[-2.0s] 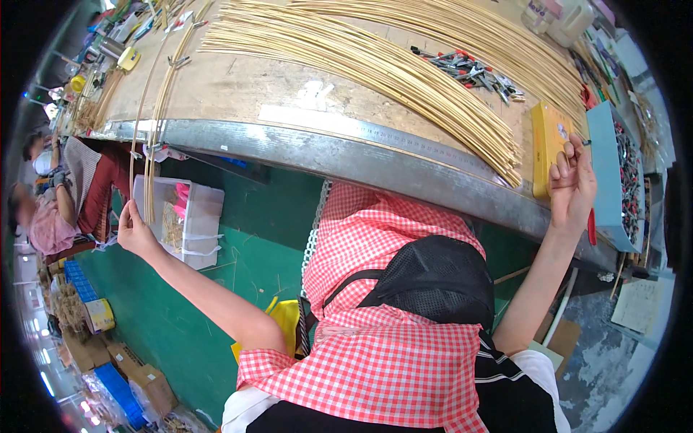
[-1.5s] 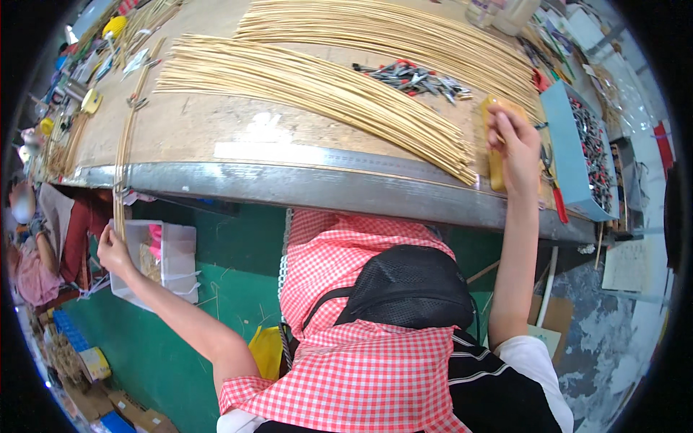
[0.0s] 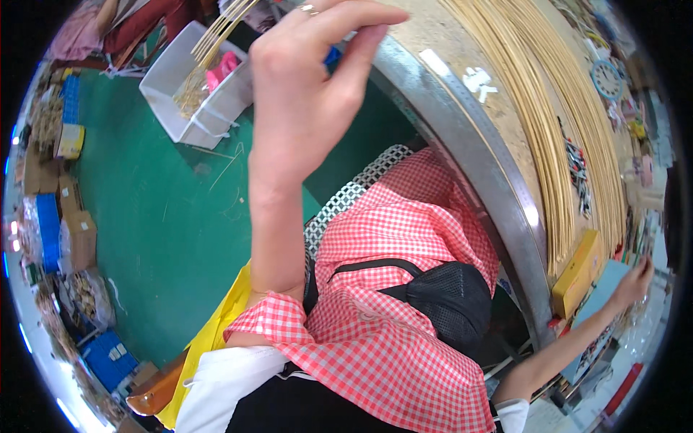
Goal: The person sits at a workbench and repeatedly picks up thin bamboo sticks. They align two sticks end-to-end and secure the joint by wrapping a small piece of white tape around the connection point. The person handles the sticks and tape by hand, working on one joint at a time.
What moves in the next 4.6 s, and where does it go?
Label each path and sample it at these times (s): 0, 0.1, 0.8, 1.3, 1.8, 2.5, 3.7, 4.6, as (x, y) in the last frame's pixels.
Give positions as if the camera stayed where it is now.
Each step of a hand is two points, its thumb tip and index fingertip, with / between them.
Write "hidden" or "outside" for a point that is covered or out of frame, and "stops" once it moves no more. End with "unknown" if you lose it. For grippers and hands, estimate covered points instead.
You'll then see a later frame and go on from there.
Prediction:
bunch of thin bamboo sticks: hidden hidden (452, 95) (467, 120) (465, 125) (460, 146) (468, 126) (474, 147)
left hand: (377, 30)/(394, 11) (386, 35)/(402, 16) (477, 112)/(480, 114) (467, 121)/(477, 118) (465, 123)/(477, 116) (461, 131)/(468, 127) (461, 111)/(468, 111) (464, 107)/(470, 103)
right hand: (644, 255)/(647, 252) (640, 269)/(640, 265) (503, 242)/(503, 239) (516, 242)/(523, 231) (507, 246)/(512, 235) (491, 260)/(493, 248) (544, 245)/(551, 240) (497, 258)/(499, 251)

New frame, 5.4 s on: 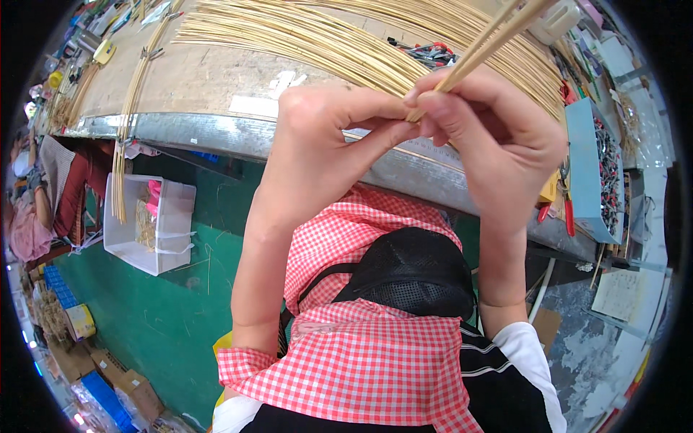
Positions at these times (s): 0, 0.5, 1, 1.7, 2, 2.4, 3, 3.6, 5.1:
bunch of thin bamboo sticks: (460, 71) (421, 89) (425, 91) (437, 83) (372, 63) (385, 68) (436, 78) (466, 102) (486, 106)
metal spring clip with black handles: hidden hidden hidden hidden hidden hidden (416, 163) (432, 152) (430, 171)
left hand: (406, 127)/(410, 111) (376, 153)/(378, 142) (374, 160)/(373, 150) (359, 143)/(367, 127) (327, 139)/(336, 132) (338, 148)/(352, 143) (365, 161)/(375, 155) (379, 171)/(389, 166) (370, 180)/(379, 179)
right hand: (434, 99)/(430, 81) (388, 140)/(387, 133) (392, 131)/(396, 131) (394, 121)/(389, 134) (475, 81)/(477, 76) (487, 94)/(490, 89) (435, 170)/(428, 152) (436, 159)/(427, 145) (468, 139)/(465, 115)

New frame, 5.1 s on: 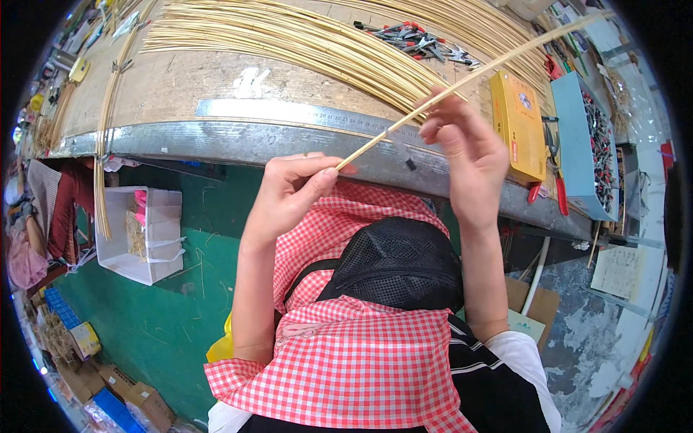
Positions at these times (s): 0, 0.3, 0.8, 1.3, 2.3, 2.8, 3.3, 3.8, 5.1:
bunch of thin bamboo sticks: (460, 83) (472, 118) (452, 131) (451, 127) (402, 155) (415, 159) (397, 163) (431, 174) (380, 119)
metal spring clip with black handles: (404, 158) (366, 179) hidden hidden (234, 234) (228, 231) (221, 229) (257, 215) (217, 224)
left hand: (339, 172)/(349, 171) (305, 182)/(319, 179) (346, 186)/(349, 164) (331, 186)/(331, 172) (344, 177)/(349, 167) (346, 187)/(354, 182) (346, 181)/(345, 171) (358, 191)/(361, 192) (300, 158)/(304, 150)
right hand: (440, 121)/(436, 94) (464, 125)/(452, 109) (329, 196)/(326, 181) (424, 137)/(419, 115) (382, 162)/(371, 154) (381, 170)/(371, 165) (404, 168)/(395, 144) (430, 176)/(430, 160) (433, 49)/(437, 44)

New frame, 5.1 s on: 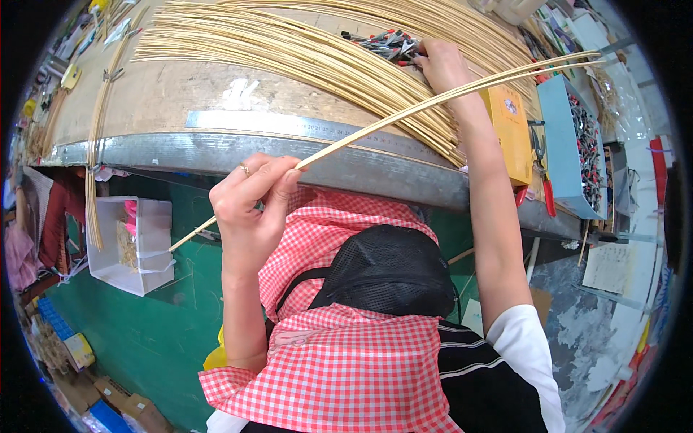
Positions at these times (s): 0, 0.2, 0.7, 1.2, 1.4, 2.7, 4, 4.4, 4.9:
bunch of thin bamboo sticks: (368, 130) (359, 130) (356, 129) (364, 157) (363, 154) (383, 166) (377, 180) (375, 174) (377, 169)
metal spring clip with black handles: (210, 235) (211, 235) (213, 236) (217, 236) (220, 235) (231, 242) (227, 228) (228, 228) hidden
metal spring clip with red handles: hidden hidden (360, 171) (354, 179) (355, 176) (368, 199) (354, 194) (362, 187) (350, 192)
left hand: (291, 169)/(294, 162) (289, 166)/(294, 161) (293, 165)/(299, 157) (318, 176)/(320, 166) (317, 175)/(318, 163) (336, 197)/(336, 181) (335, 196)/(337, 185) (330, 193)/(332, 183) (319, 193)/(325, 184)
right hand: (420, 58)/(424, 53) (436, 58)/(437, 47) (371, 172)/(374, 151) (357, 191)/(355, 173) (355, 190)/(350, 178) (412, 159)/(401, 149) (358, 202)/(349, 191) (366, 195)/(361, 182) (379, 181)/(378, 157)

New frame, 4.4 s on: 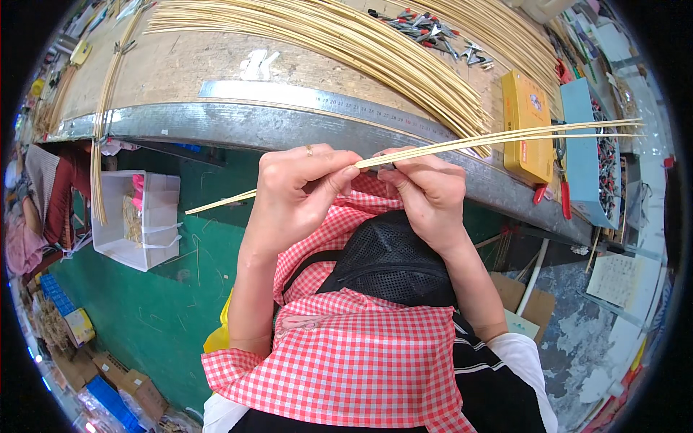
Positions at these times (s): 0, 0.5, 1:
bunch of thin bamboo sticks: (401, 155) (403, 150) (433, 161)
left hand: (351, 171)/(354, 161) (339, 171)/(345, 162) (365, 188)/(375, 157)
right hand: (388, 176)/(384, 163) (405, 163)/(406, 137) (372, 179)/(365, 173)

